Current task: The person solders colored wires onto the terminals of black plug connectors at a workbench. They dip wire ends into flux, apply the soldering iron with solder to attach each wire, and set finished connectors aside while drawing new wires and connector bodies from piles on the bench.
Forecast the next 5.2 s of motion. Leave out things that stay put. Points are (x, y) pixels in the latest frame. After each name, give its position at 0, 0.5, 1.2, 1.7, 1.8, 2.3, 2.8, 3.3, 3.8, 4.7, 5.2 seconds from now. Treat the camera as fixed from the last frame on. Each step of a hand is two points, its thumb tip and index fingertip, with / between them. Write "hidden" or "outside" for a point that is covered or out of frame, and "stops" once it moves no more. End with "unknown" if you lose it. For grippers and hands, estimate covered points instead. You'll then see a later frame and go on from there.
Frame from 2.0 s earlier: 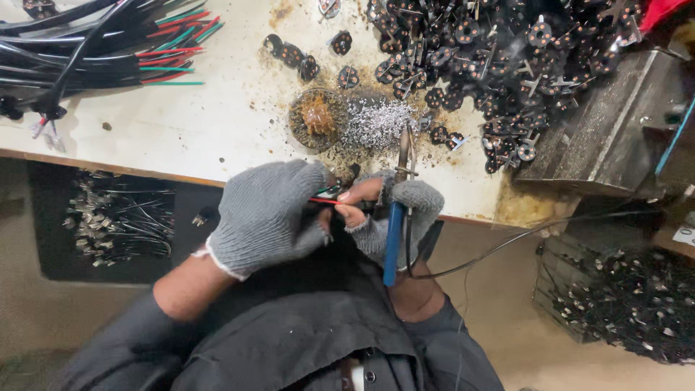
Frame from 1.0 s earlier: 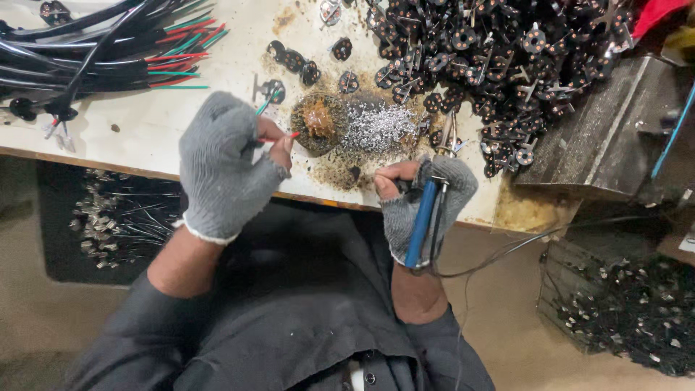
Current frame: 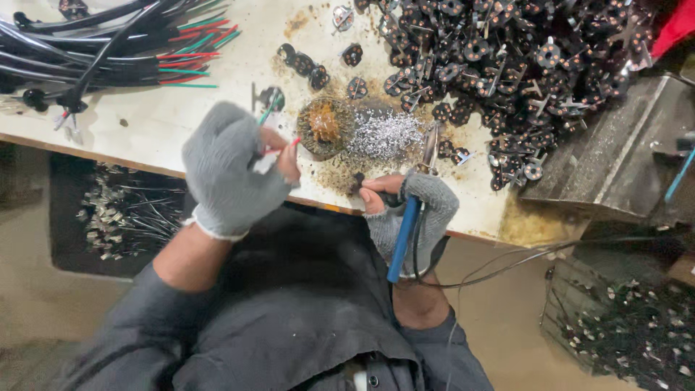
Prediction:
blue-handled soldering iron: (414, 203) (407, 232) (375, 210) (373, 210) (373, 215) (379, 253) (375, 254) (381, 252) (378, 256) (385, 254) (384, 252)
black cable with red and green wires and connector: (263, 139) (321, 225) (323, 192) (322, 193) (323, 192) (327, 192) stops
left hand: (299, 146)/(278, 149) (343, 259)/(329, 247) (325, 204)/(314, 194) (326, 201)/(316, 193) (327, 198)/(316, 191) (327, 195)/(317, 189) (326, 202)/(314, 195) stops
right hand: (362, 193)/(411, 185) (354, 220)/(367, 202) (335, 204)/(345, 181) (335, 205)/(344, 182) (335, 216)/(346, 187) (355, 240)/(358, 225) (352, 240)/(354, 226) (359, 243)/(361, 224) (358, 239)/(357, 227) (363, 240)/(365, 223) (362, 240)/(368, 222)

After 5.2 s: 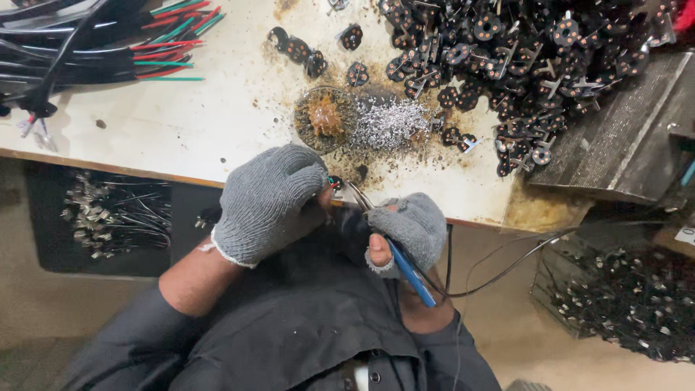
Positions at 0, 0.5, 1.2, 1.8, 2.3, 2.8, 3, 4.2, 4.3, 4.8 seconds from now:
blue-handled soldering iron: (391, 245) (393, 245) (395, 195) (393, 199) (380, 198) (413, 201) (406, 201) (508, 194) (480, 211) (405, 207)
black cable with red and green wires and connector: (329, 185) (328, 185) (327, 186) (327, 185) (275, 195) (192, 73) outside stops
round black plug connector with metal pin: (466, 142) (466, 142) (466, 142) (466, 142) (466, 142) (466, 142) (466, 142) (468, 153) (423, 177) (342, 201)
left hand: (327, 197)/(315, 188) (329, 193)/(319, 185) (327, 191)/(320, 182) (321, 189)/(316, 184) (266, 217)/(265, 186) (444, 142)/(473, 90) (401, 374)/(409, 351) (335, 222)/(336, 204) (339, 221)/(345, 188) (335, 217)/(339, 197)
right hand: (367, 234)/(372, 215) (366, 233)/(372, 214) (355, 194)/(380, 172) (345, 192)/(349, 178) (344, 190)/(347, 175) (370, 191)/(418, 177) (361, 196)/(366, 175) (465, 161)/(525, 158) (426, 184)/(486, 181) (353, 209)/(398, 189)

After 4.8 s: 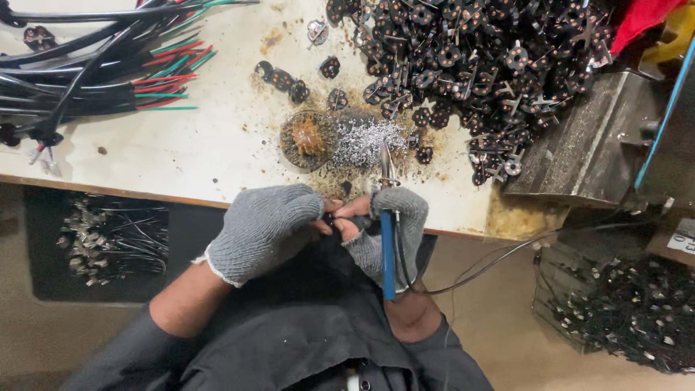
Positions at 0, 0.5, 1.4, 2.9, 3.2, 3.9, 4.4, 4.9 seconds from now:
blue-handled soldering iron: (388, 220) (391, 231) (359, 254) (358, 257) (355, 258) (370, 262) (394, 244) (399, 218)
round black plug connector with metal pin: (329, 217) (329, 211) (307, 196) (314, 205) stops
left hand: (323, 232)/(325, 213) (324, 225)/(312, 210) (311, 203)/(305, 192) (309, 214)/(325, 194) (309, 220)/(326, 199) (312, 209)/(308, 203) (302, 212)/(317, 197) (311, 216)/(305, 214)
right hand: (339, 224)/(380, 204) (352, 234)/(378, 216) (337, 254)/(336, 251) (335, 259)/(346, 258) (334, 252)/(341, 251) (343, 255)/(354, 248) (366, 245)/(372, 225) (356, 194)/(379, 183)

